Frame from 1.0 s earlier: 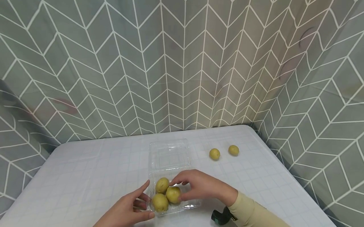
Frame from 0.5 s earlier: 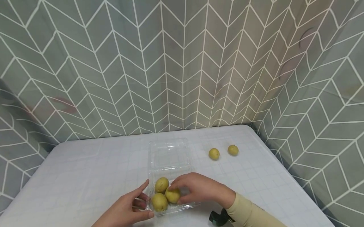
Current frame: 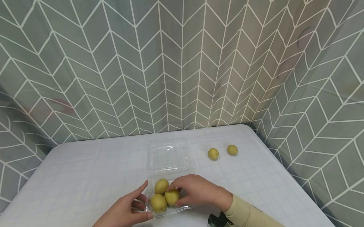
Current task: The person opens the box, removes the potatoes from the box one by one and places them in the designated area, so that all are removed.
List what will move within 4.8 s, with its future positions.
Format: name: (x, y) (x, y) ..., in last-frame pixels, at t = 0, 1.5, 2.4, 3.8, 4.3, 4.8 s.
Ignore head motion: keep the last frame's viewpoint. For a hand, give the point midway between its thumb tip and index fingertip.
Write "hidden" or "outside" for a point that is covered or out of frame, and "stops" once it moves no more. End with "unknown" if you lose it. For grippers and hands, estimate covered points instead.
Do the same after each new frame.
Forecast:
yellow potato: (172, 196) (172, 191) (177, 181) (198, 170) (205, 172) (212, 175)
right hand: (170, 202) (168, 197) (174, 185) (196, 173) (203, 175) (209, 178)

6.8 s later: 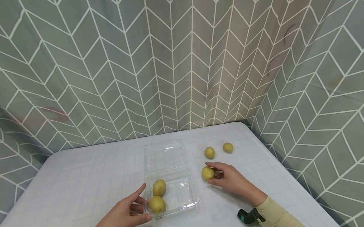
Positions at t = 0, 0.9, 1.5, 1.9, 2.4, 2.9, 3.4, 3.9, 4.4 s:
right hand: (207, 175) (197, 166) (182, 170) (174, 175) (167, 181) (161, 185) (156, 190) (154, 192) (154, 194)

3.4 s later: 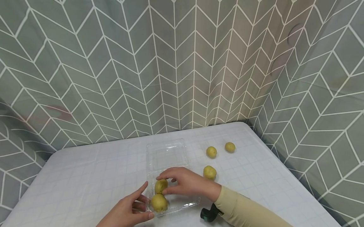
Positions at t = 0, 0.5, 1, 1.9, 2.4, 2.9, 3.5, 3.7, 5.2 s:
yellow potato: (161, 186) (161, 187) (161, 187) (161, 187) (164, 183) (169, 178) (179, 173) (184, 170) (219, 162)
right hand: (158, 189) (156, 191) (156, 192) (157, 191) (160, 188) (166, 182) (176, 177) (182, 173) (218, 164)

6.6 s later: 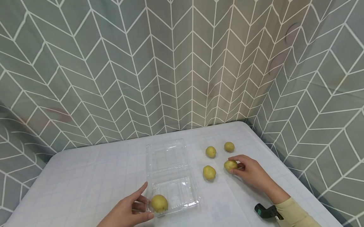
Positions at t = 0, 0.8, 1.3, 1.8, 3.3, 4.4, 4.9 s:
right hand: (230, 167) (231, 167) (232, 168) (233, 167) (234, 167) (235, 159) (215, 160)

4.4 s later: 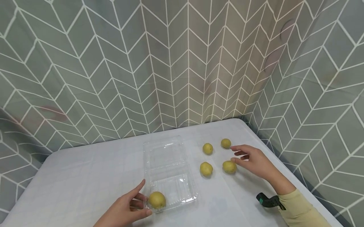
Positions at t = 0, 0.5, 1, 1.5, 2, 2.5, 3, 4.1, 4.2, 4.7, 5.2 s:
yellow potato: (157, 200) (157, 200) (157, 200) (157, 200) (157, 200) (157, 200) (156, 199) (162, 186) (164, 183) (183, 168) (202, 159)
right hand: (231, 156) (212, 157) (191, 163) (172, 175) (160, 189) (155, 202) (153, 203) (158, 191) (160, 188) (180, 171) (199, 162)

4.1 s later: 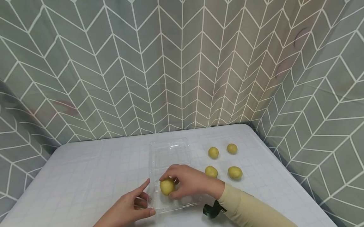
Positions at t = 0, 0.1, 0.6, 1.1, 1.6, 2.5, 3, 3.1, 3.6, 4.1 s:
yellow potato: (167, 186) (170, 183) (189, 170) (208, 162) (222, 159) (240, 156) (245, 159) (246, 160) (250, 163) (251, 164)
right hand: (163, 191) (166, 188) (186, 173) (205, 164) (220, 161) (239, 157) (244, 161) (244, 162) (248, 164) (250, 165)

